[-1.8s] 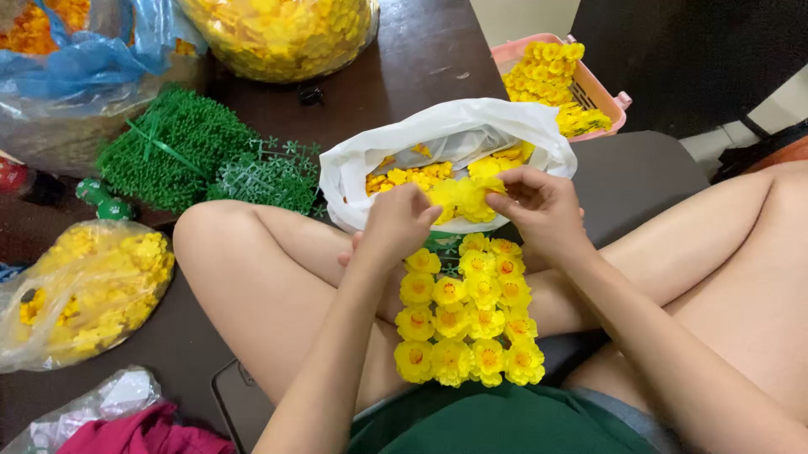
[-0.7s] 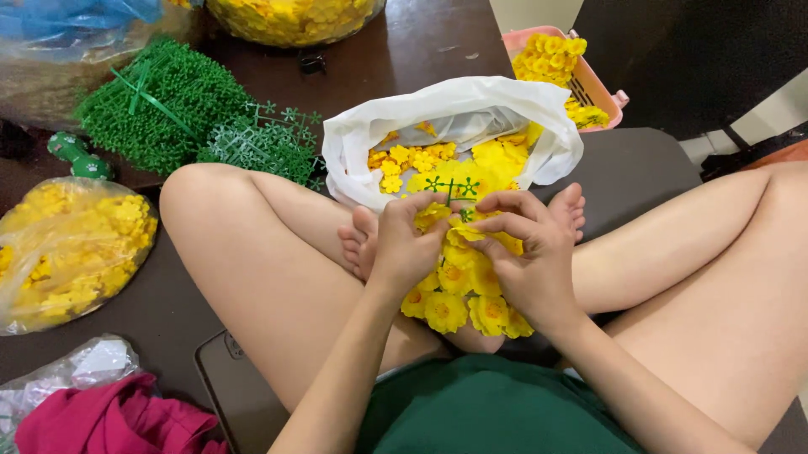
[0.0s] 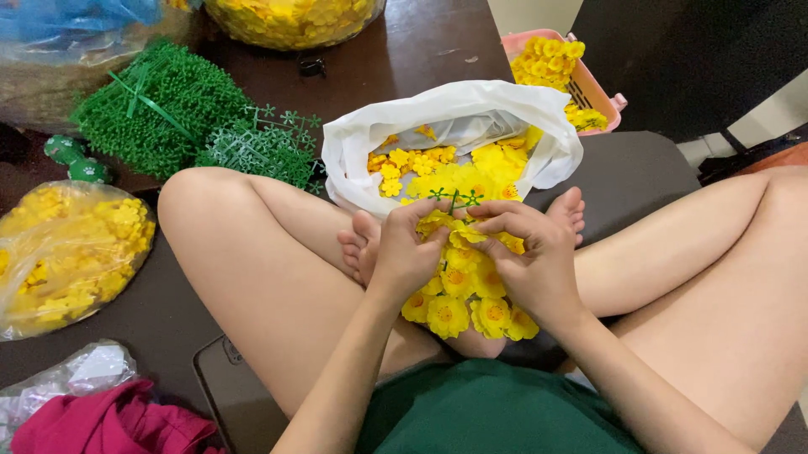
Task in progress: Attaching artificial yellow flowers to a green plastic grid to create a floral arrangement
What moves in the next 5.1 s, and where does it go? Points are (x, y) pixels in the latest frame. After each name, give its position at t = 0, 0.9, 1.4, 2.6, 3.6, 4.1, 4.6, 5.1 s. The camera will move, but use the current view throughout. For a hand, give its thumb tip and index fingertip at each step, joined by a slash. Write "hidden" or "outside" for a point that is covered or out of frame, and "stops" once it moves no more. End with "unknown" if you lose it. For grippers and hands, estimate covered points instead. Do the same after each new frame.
green plastic grid covered with yellow flowers: (470, 269) (477, 276) (488, 281) (509, 290) stops
yellow artificial flower: (463, 232) (478, 231) (486, 239) (460, 245) stops
left hand: (444, 229)/(452, 202) (466, 233)/(472, 207) (473, 239)/(478, 213) (397, 176)/(399, 179) (413, 158)/(418, 153) (401, 151)/(401, 146) (397, 149)/(403, 143) (382, 150)/(377, 145)
right hand: (470, 235)/(471, 233) (489, 238)/(495, 232) (500, 246)/(503, 240) (427, 129)/(416, 127) (457, 166)/(461, 154) (413, 160)/(412, 148) (403, 158)/(405, 146) (394, 184)/(391, 140)

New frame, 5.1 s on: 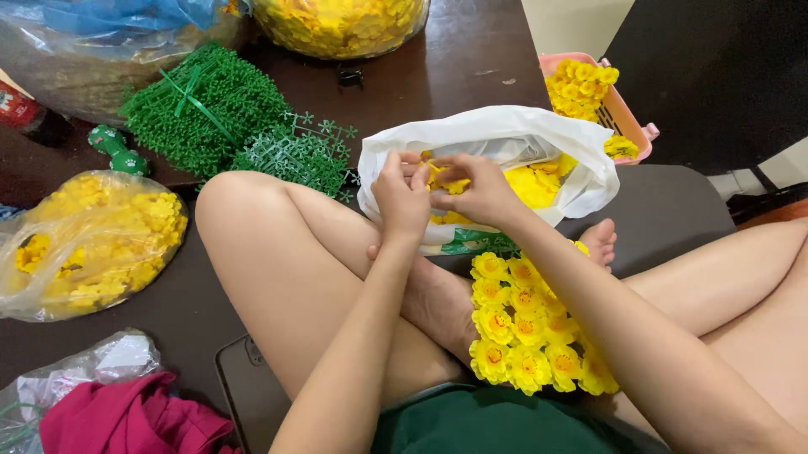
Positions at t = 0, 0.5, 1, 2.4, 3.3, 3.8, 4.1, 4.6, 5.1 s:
yellow artificial flower: (436, 178) (553, 189) (554, 208) (546, 201) (564, 194) (593, 189) (566, 183) (561, 190) (555, 199)
left hand: (423, 167)/(418, 162) (455, 191)/(456, 188) (474, 194)/(475, 182) (546, 191)/(541, 180) (563, 188)/(571, 178) (559, 181)/(563, 180) (558, 167)/(550, 158) (557, 189)/(557, 182) (551, 185)/(558, 183)
right hand: (432, 201)/(432, 158) (545, 190)/(550, 171) (560, 205)/(563, 188) (554, 208)/(571, 195) (575, 197)/(589, 195) (598, 189)/(611, 177) (583, 194)/(596, 183) (570, 203)/(581, 193) (558, 205)/(571, 187)

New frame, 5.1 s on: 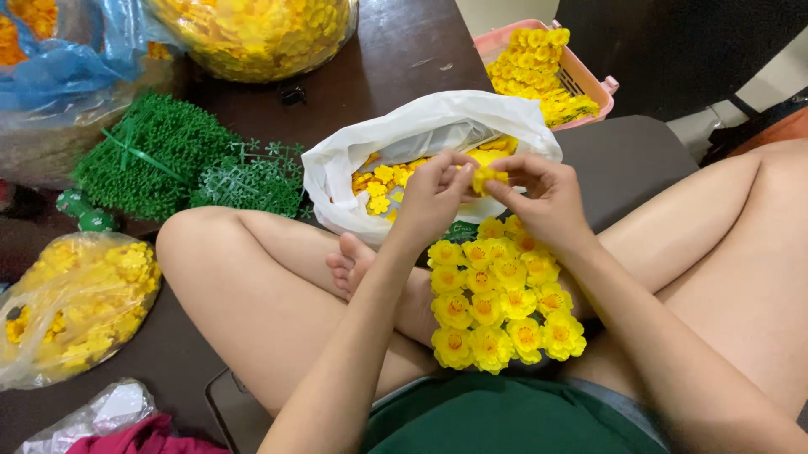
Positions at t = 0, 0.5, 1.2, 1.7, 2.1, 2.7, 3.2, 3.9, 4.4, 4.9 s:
green plastic grid covered with yellow flowers: (500, 294) (498, 292) (490, 290) (490, 289) (492, 307) stops
yellow artificial flower: (486, 179) (466, 214) (452, 226) (455, 219) (449, 231) (417, 249) stops
yellow artificial flower: hidden hidden hidden hidden hidden hidden hidden hidden (381, 203) (445, 196)
left hand: (471, 168)/(481, 164) (437, 230)/(435, 226) (440, 211)/(445, 206) (440, 214)/(445, 207) (424, 223)/(430, 216) (338, 190)/(336, 153) (355, 197)/(356, 191) (357, 192)/(355, 179) (362, 184)/(369, 185) (385, 166)/(390, 173)
right hand: (481, 186)/(490, 166) (456, 236)/(456, 209) (446, 227)/(447, 220) (449, 223)/(453, 212) (441, 246)/(444, 225) (361, 160)/(361, 147) (381, 168)/(377, 164) (388, 212)/(375, 195) (373, 221)/(391, 210) (453, 209)/(449, 181)

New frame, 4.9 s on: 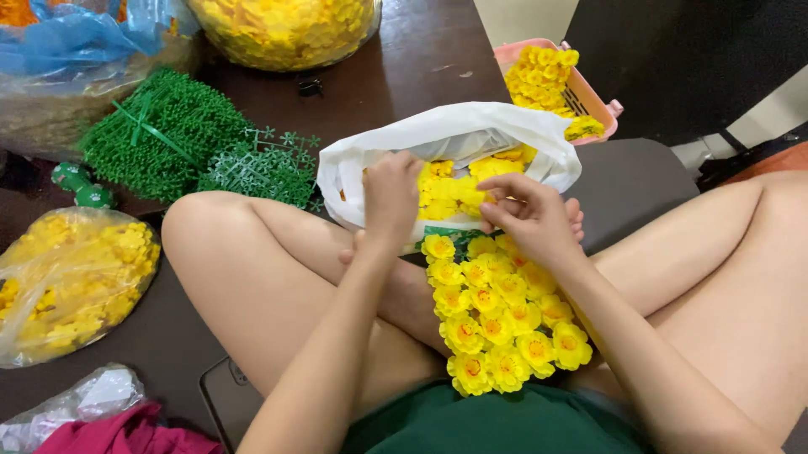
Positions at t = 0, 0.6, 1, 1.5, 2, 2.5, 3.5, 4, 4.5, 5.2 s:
yellow artificial flower: (477, 195) (516, 196) (517, 202) (517, 211) (531, 199) (523, 204) (528, 197) (536, 193) (535, 197) (550, 187)
left hand: (418, 161)/(421, 169) (512, 198)/(507, 190) (510, 201)/(510, 193) (507, 211)/(512, 207) (456, 182)/(453, 179) (454, 169)/(447, 159) (522, 184)/(517, 174) (454, 166)/(488, 176) (461, 191)/(460, 175) (486, 173)/(490, 175)
right hand: (484, 209)/(483, 181) (520, 198)/(527, 194) (518, 200)/(526, 195) (521, 201)/(531, 197) (527, 205)/(535, 191) (515, 210)/(522, 193) (530, 190)/(540, 189) (534, 194)/(541, 184) (528, 196)/(534, 183) (543, 189)/(548, 179)

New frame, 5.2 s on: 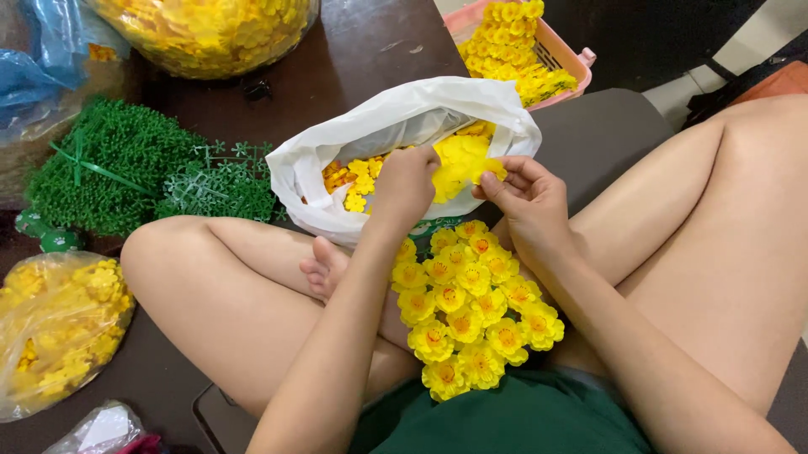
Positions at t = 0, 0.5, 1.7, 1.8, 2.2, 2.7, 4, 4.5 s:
yellow artificial flower: (491, 172) (471, 184) (662, 123) (739, 113) (709, 120) (708, 131) (507, 193) (444, 218)
left hand: (430, 164)/(437, 164) (450, 161)/(455, 153) (636, 109)/(647, 97) (712, 101)/(727, 88) (684, 109)/(685, 100) (686, 115)/(689, 109) (446, 206)/(443, 203) (427, 249)/(404, 247)
right hand: (484, 176)/(489, 163) (467, 188)/(475, 176) (657, 121)/(686, 121) (734, 109)/(770, 112) outside outside (499, 199)/(503, 186) (441, 230)/(447, 212)

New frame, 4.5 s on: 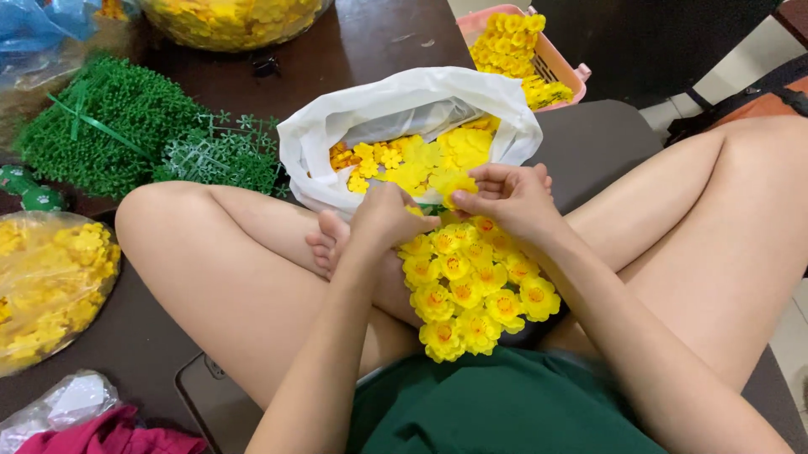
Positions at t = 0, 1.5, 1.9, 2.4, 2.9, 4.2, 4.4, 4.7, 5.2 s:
green plastic grid covered with yellow flowers: (472, 280) (460, 268) (460, 269) (453, 229) (455, 55) (476, 41) stops
yellow artificial flower: (458, 190) (436, 202) (432, 200) hidden hidden hidden hidden hidden hidden
left hand: (438, 219)/(414, 219) (425, 200)/(432, 186) (418, 203)/(425, 190) (398, 168)/(394, 159) (263, 105)/(312, 113) (298, 150)/(291, 140) (312, 167)/(301, 150) (332, 182)/(316, 156) (325, 197)/(306, 156)
right hand: (455, 201)/(461, 185) (442, 205)/(453, 194) (434, 201)/(442, 190) (458, 172)/(497, 165) (477, 40)/(471, 9) (430, 160)/(415, 157) (400, 160)/(391, 155) (354, 168)/(347, 161) (349, 216)/(353, 212)

